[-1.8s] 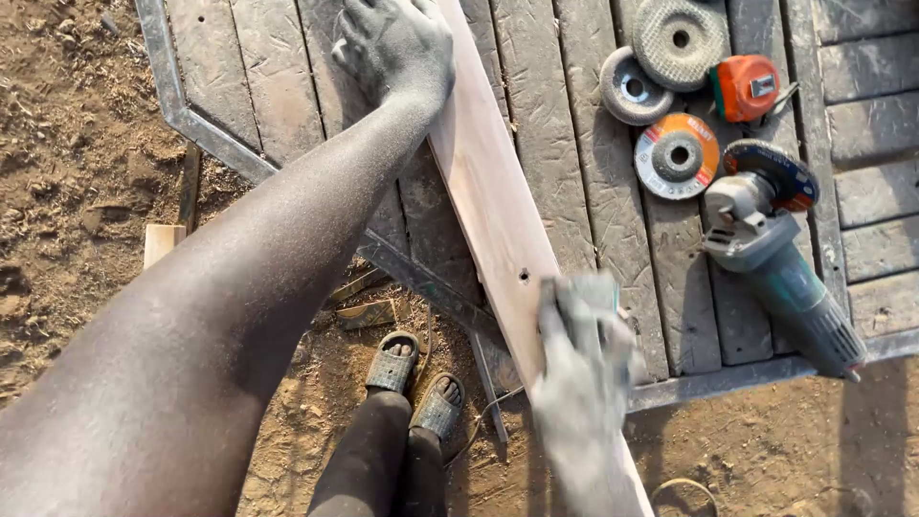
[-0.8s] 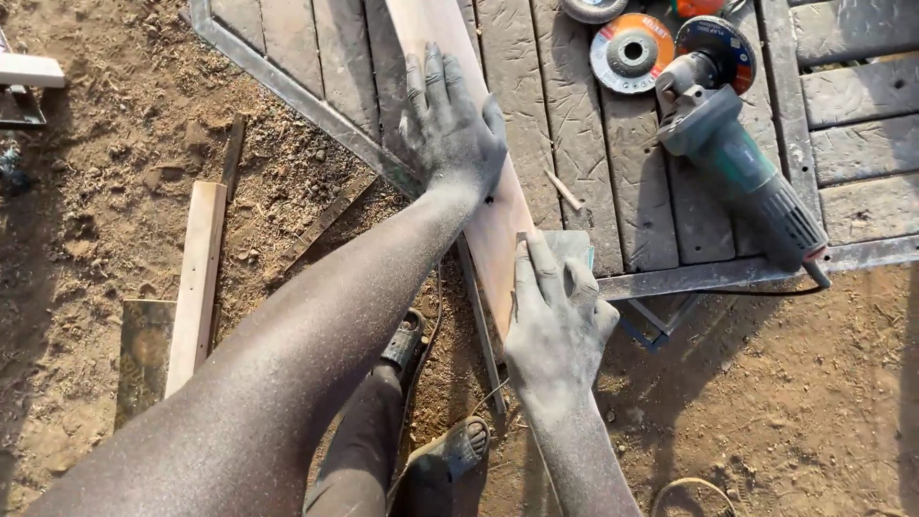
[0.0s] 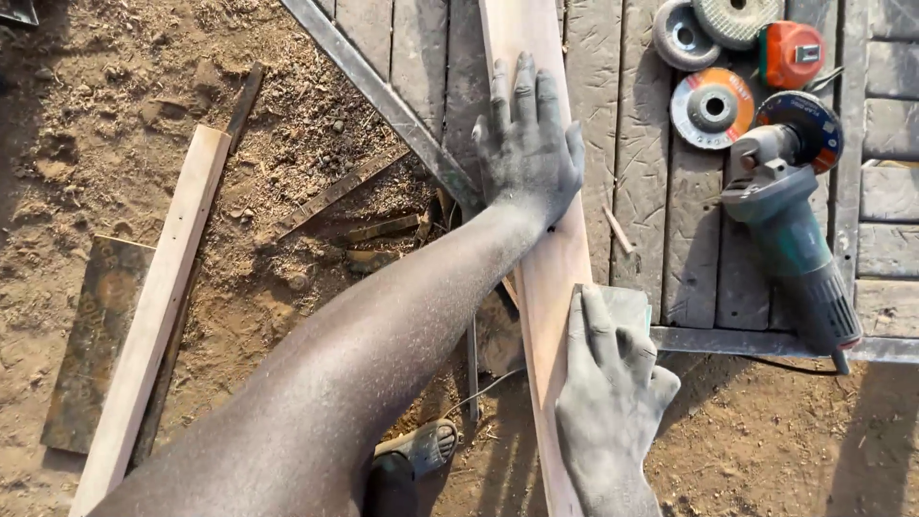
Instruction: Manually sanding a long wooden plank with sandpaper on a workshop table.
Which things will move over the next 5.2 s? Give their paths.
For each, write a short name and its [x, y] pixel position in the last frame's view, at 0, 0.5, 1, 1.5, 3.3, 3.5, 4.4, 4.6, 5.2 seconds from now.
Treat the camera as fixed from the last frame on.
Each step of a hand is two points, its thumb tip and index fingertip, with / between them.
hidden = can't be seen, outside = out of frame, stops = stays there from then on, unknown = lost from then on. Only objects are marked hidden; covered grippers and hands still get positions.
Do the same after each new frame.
long pale wooden plank with holes: [547, 227] [548, 227] [542, 228] [547, 233] [542, 224] [532, 209] [542, 232] [543, 230] [554, 227]
folded grey sandpaper: [617, 313] [623, 285] [608, 288] [600, 275] outside outside [597, 345] [589, 437] [596, 482]
left hand: [574, 128]/[543, 64] [572, 127]/[541, 64] [568, 127]/[540, 65] [571, 133]/[544, 70] [565, 123]/[547, 103] [552, 132]/[548, 140] [568, 124]/[541, 74] [567, 124]/[539, 69] [580, 121]/[541, 72]
right hand: [580, 353]/[582, 285] [590, 341]/[579, 271] [580, 342]/[570, 274] [558, 315]/[561, 262] outside outside [591, 340]/[619, 341] [574, 427]/[627, 421] [571, 477]/[639, 463]

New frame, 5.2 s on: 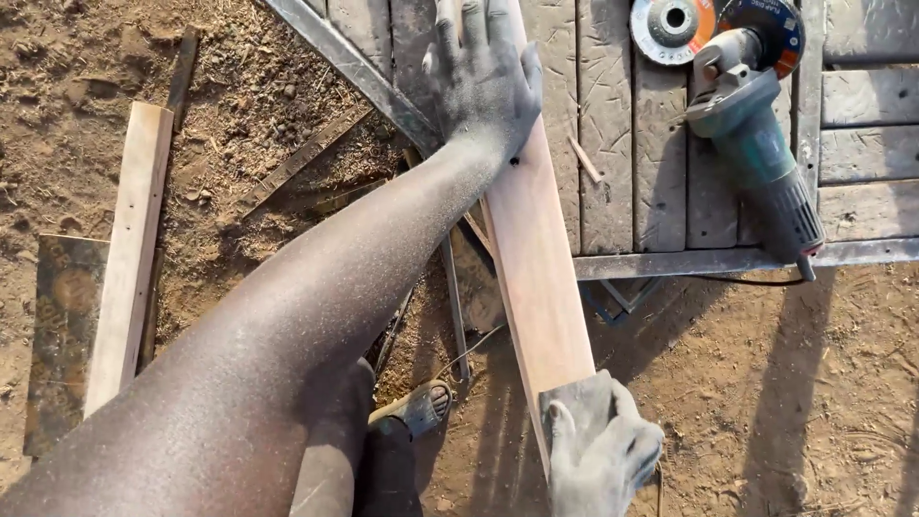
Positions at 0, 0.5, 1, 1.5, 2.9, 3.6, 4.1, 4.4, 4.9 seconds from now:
long pale wooden plank with holes: [517, 164] [509, 167] [513, 164] [513, 160] [491, 113] [493, 114] [501, 105] [496, 108] [499, 101]
folded grey sandpaper: [577, 409] [546, 348] [549, 324] [552, 284] [549, 309] [540, 176] [542, 220] [530, 174] [572, 169]
left hand: [533, 44]/outside [527, 44]/outside [529, 46]/outside [529, 41]/outside outside [503, 11]/outside outside outside outside
right hand: [553, 408]/[618, 387] [529, 330]/[589, 314] [531, 315]/[590, 304] [534, 284]/[595, 276] [533, 278]/[588, 273] [531, 180]/[580, 169] [526, 212]/[576, 209] [510, 174]/[571, 168] [562, 165]/[602, 172]

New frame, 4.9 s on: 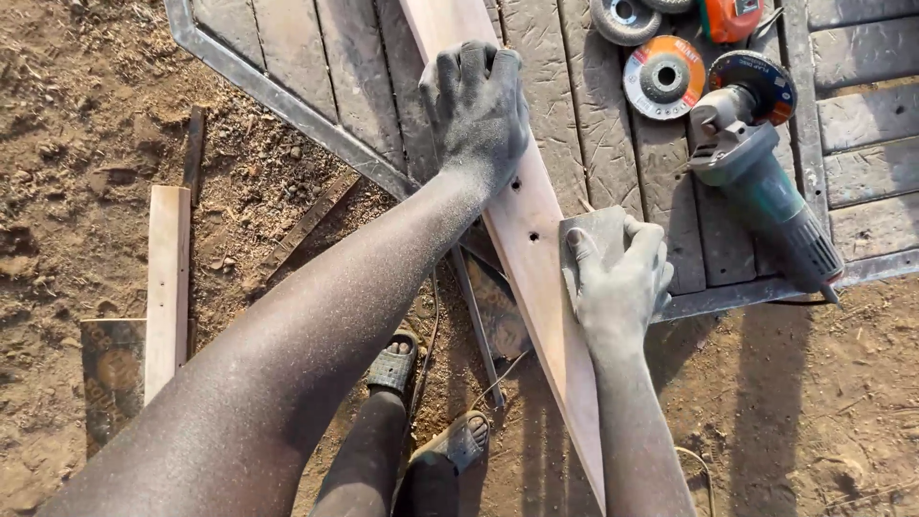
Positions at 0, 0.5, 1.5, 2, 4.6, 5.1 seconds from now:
long pale wooden plank with holes: [515, 185] [516, 185] [491, 164] [525, 214] [507, 179] [527, 210]
folded grey sandpaper: [593, 241] [597, 285] outside outside outside [636, 509]
left hand: [510, 85]/[511, 67] [506, 92]/[509, 68] [548, 152]/[520, 116] [580, 285]/[573, 231] [569, 266]/[563, 259] [584, 290]/[575, 269]
right hand: [584, 241]/[622, 240] [583, 283]/[624, 275] outside outside [636, 506]/[680, 492] [629, 499]/[659, 472]

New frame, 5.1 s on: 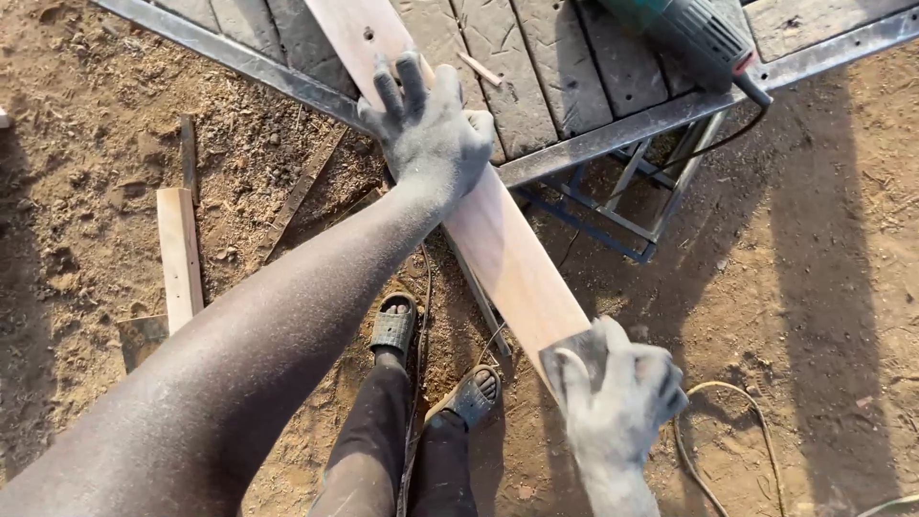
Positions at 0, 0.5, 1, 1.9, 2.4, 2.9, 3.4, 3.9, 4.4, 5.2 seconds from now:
long pale wooden plank with holes: [369, 39] [373, 33] [381, 23] outside outside outside outside outside outside outside
folded grey sandpaper: [574, 366] [570, 358] [625, 370] [544, 170] [503, 99] [489, 119] [603, 209] [674, 235] [699, 297] [653, 293]
left hand: [465, 129]/[449, 106] [469, 114]/[451, 102] [473, 118]/[458, 85] [446, 1]/outside outside outside outside outside outside outside
right hand: [565, 357]/[595, 325] [582, 328]/[597, 330] [653, 333]/[649, 355] [557, 130]/[572, 123] [515, 69]/[537, 67] [508, 95]/[530, 99] [622, 172]/[646, 171] [708, 199]/[712, 221] [684, 270]/[721, 249] [647, 265]/[692, 263]

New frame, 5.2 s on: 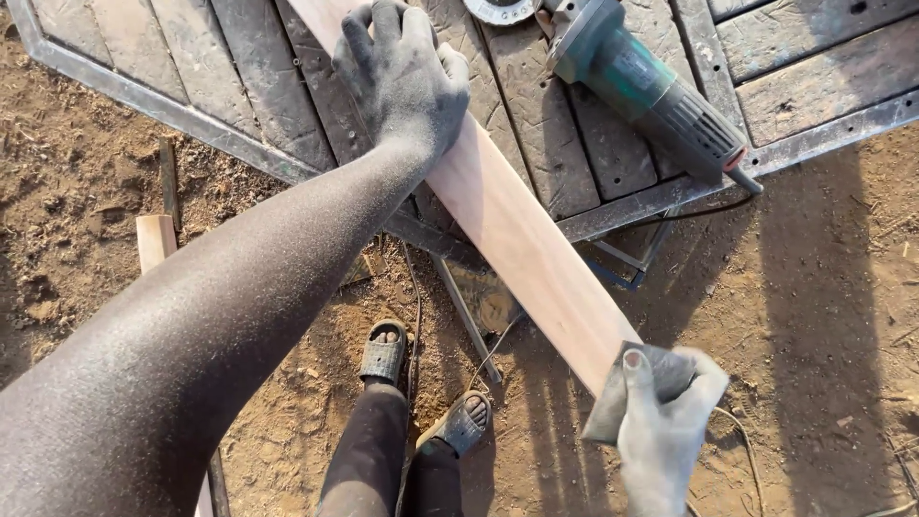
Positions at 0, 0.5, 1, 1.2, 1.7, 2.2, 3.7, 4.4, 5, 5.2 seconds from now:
long pale wooden plank with holes: [350, 17] [342, 23] [344, 31] [361, 54] [359, 50] [397, 79] [387, 68] [381, 61] [380, 58] [401, 70]
folded grey sandpaper: [636, 388] [618, 431] [601, 432] [634, 417] [646, 439] [629, 411] [629, 394] [620, 394] [619, 393] [619, 382]
left hand: [437, 60]/[426, 51] [435, 72]/[422, 54] [431, 56]/[425, 52] [408, 106]/[411, 85] [436, 91]/[419, 73] [449, 84]/[425, 85] [456, 86]/[433, 69] [444, 80]/[460, 101] [460, 95]/[445, 75] [469, 87]/[449, 78]
right hand: [629, 360]/[675, 356] [618, 392]/[661, 410] [638, 384]/[668, 411] [649, 386]/[683, 410] [622, 405]/[682, 403] [599, 391]/[668, 382] [592, 363]/[660, 351] [588, 373]/[655, 360] [580, 368]/[646, 350] [590, 362]/[656, 347]

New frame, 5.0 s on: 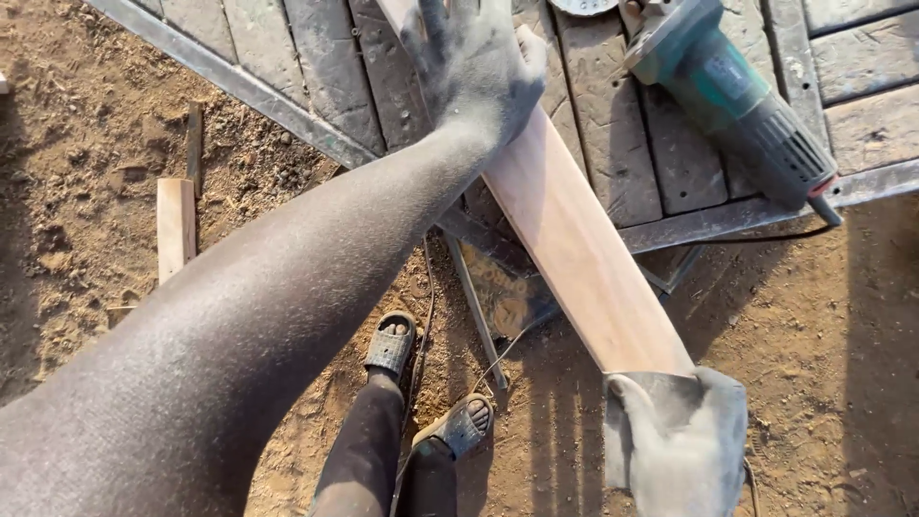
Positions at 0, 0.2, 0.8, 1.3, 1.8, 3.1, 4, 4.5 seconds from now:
long pale wooden plank with holes: [435, 29] [456, 44] [438, 36] [414, 5] [405, 6] outside [432, 0] outside
folded grey sandpaper: [652, 409] [652, 398] [648, 383] [651, 380] [666, 414] [596, 194] [617, 281] [535, 137]
left hand: [513, 79]/[501, 55] [523, 71]/[505, 58] [516, 56]/[508, 62] [490, 70]/[492, 60] [491, 52]/[495, 54] [525, 45]/[511, 27] outside outside
right hand: [613, 377]/[685, 368] [622, 373]/[695, 366] [618, 364]/[692, 352] [617, 349]/[686, 332] [630, 384]/[697, 370] [606, 178]/[650, 154] [590, 272]/[644, 220] [514, 129]/[566, 92]

